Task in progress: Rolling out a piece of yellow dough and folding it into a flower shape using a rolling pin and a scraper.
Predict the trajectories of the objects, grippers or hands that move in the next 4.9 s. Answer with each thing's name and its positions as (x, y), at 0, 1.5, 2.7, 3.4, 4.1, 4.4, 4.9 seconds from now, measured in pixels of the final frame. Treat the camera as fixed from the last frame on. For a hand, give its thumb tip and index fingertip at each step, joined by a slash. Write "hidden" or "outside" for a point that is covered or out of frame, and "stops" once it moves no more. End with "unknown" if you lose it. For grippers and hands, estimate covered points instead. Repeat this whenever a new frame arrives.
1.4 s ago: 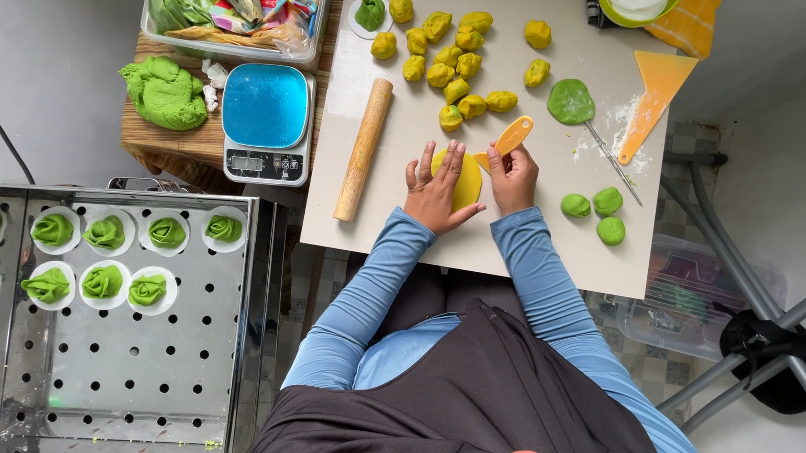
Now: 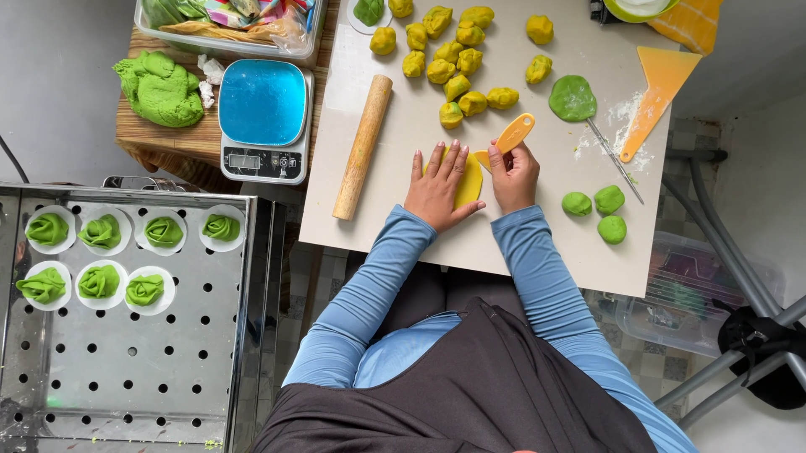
small orange plastic scraper: (504, 142) (496, 148) (474, 182) (484, 192) (503, 154) (484, 154) (477, 162)
left hand: (484, 204)/(468, 150) (452, 187)/(437, 129) (410, 173)/(418, 123) stops
right hand: (495, 146)/(496, 143) (483, 148)/(485, 143) (461, 183)/(467, 180) (471, 193)/(477, 191) (484, 151)/(490, 153) (470, 158)/(482, 155) (466, 165)/(476, 162)

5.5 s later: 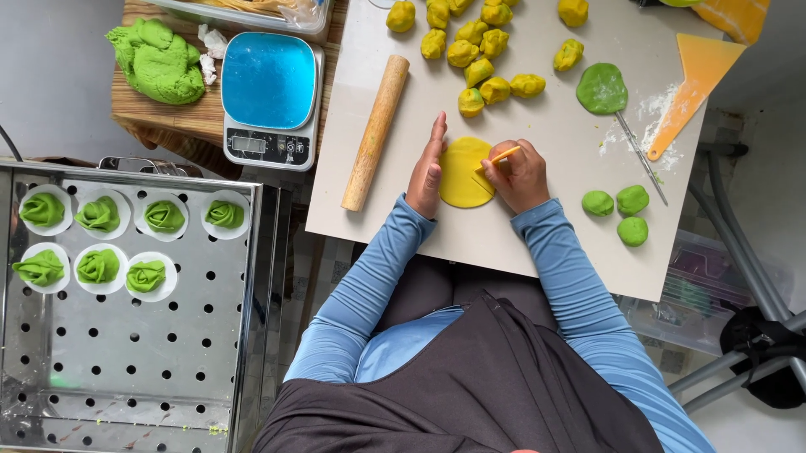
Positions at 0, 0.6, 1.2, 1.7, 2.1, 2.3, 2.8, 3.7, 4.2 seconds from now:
small orange plastic scraper: (499, 159) (511, 150) (516, 139) (493, 143) (489, 146) (488, 146) (487, 146) (497, 121) (471, 164)
right hand: (484, 160)/(496, 159) (500, 151)/(511, 151) (499, 138)/(515, 104) (477, 149)/(484, 119) (474, 151)/(478, 126) (474, 151)/(477, 129) (471, 153)/(476, 134) (480, 131)/(492, 116) (473, 158)/(475, 150)

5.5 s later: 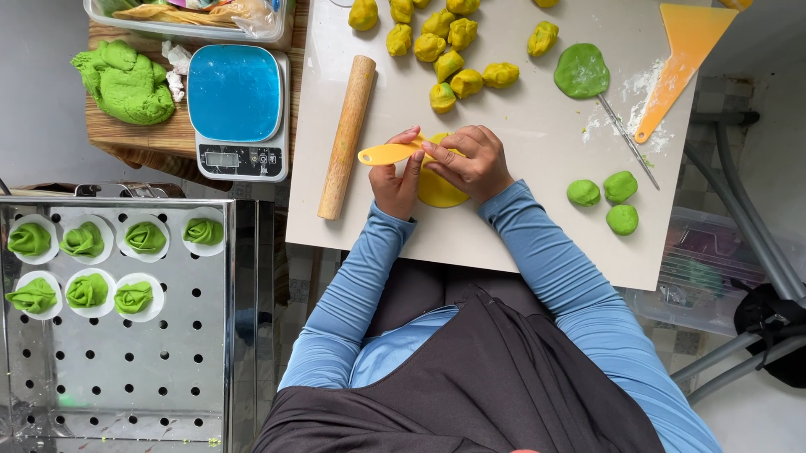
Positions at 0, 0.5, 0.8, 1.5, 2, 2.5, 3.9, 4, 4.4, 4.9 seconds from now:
small orange plastic scraper: (398, 152) (395, 152) (398, 151) (403, 155) (420, 154) (426, 154) (431, 153) (429, 152) (420, 149) (395, 156)
left hand: (420, 152)/(411, 134) (414, 154)/(408, 137) (416, 156)/(410, 139) (416, 159)/(415, 146) (430, 159)/(426, 147) (432, 159)/(428, 151) (429, 158)/(426, 148) (426, 157)/(423, 145) (421, 153)/(413, 141) (417, 160)/(410, 159)
right hand: (425, 164)/(424, 147) (501, 106)/(507, 85) (506, 97)/(509, 82) (508, 93)/(510, 82) (505, 93)/(507, 84) (503, 93)/(507, 84) (494, 99)/(501, 88) stops

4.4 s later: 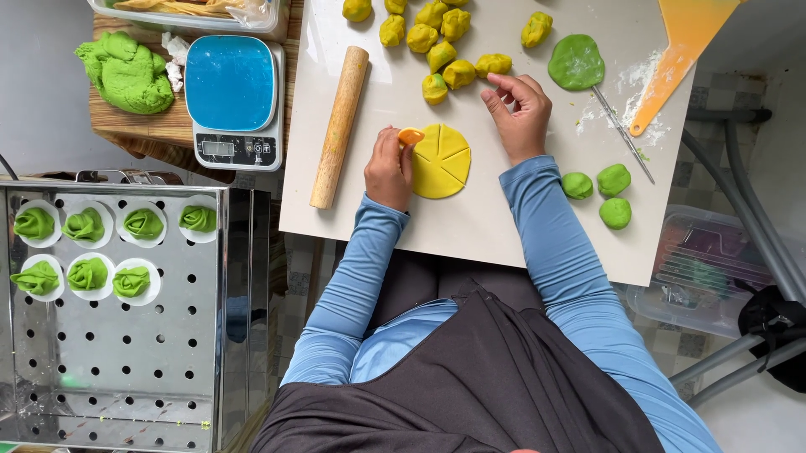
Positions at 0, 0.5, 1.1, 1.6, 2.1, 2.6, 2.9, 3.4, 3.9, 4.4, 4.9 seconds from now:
small orange plastic scraper: (409, 140) (382, 146) (414, 161) (419, 160) (428, 173) (419, 191) (406, 193) (390, 124) (381, 118) stops
left hand: (410, 144)/(403, 132) (402, 150)/(397, 149) (429, 170)/(419, 176) (432, 167)/(422, 175) (435, 175)/(430, 170) (428, 193)/(421, 181) (413, 204)/(408, 202) (399, 135)/(378, 107) (401, 134)/(402, 124) (407, 137)/(408, 126) (417, 144)/(420, 135)
right hand: (484, 91)/(490, 78) (485, 90)/(491, 78) (488, 88)/(492, 75) (487, 87)/(491, 76) (484, 90)/(488, 79) (483, 92)/(487, 79) (483, 93)/(486, 79) (480, 91)/(483, 80) (432, 127)/(432, 118) (423, 127)/(431, 129) (425, 132)/(435, 135)

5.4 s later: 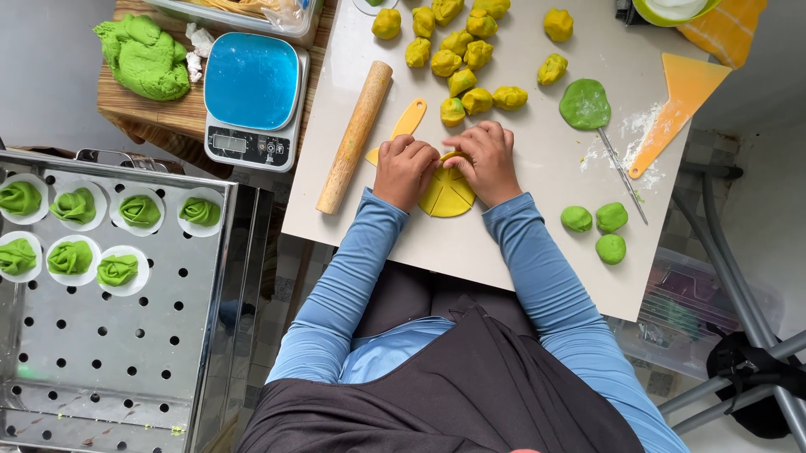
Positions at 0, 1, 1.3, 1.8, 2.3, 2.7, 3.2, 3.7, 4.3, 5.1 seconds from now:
left hand: (441, 160)/(436, 158) (442, 170)/(439, 162) (439, 167)/(438, 162) (438, 165)/(437, 164) (443, 166)/(439, 159) (442, 171)/(438, 162) (439, 169)/(437, 163) (439, 163)/(438, 160) (441, 165)/(438, 163) (431, 174)/(431, 170)
right hand: (441, 162)/(447, 148) (442, 159)/(449, 160) (443, 161)/(452, 161) (445, 159)/(452, 161) (442, 161)/(450, 161) (444, 168)/(451, 162) (444, 165)/(454, 164) (454, 154)/(465, 159) (444, 165)/(457, 163) (451, 169)/(452, 168)

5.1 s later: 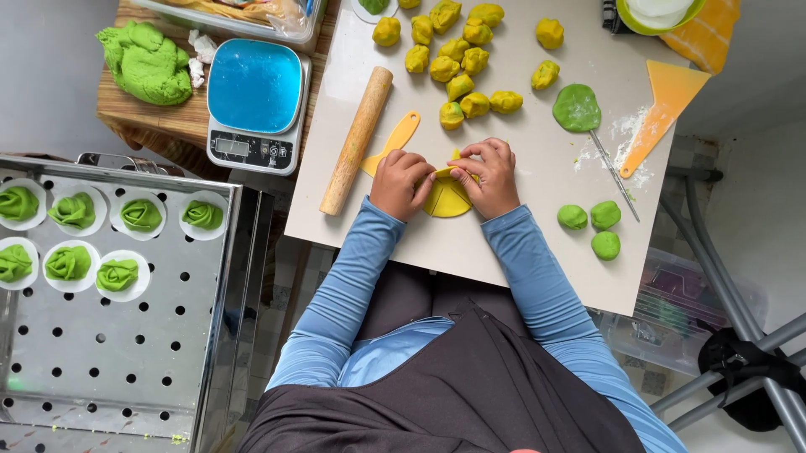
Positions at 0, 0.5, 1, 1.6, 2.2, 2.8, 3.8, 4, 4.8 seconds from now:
left hand: (433, 174)/(432, 171) (437, 181)/(435, 176) (441, 184)/(437, 180) (436, 182)/(429, 185) (435, 188)/(433, 190) (440, 191)/(436, 191) (441, 191)/(434, 174) stops
right hand: (453, 169)/(453, 168) (451, 177)/(453, 173) (447, 178)/(452, 177) (455, 181)/(462, 185) (456, 184)/(460, 184) (456, 179)/(463, 180) (454, 180)/(462, 180) (453, 183)/(462, 181) (480, 174)/(485, 170)

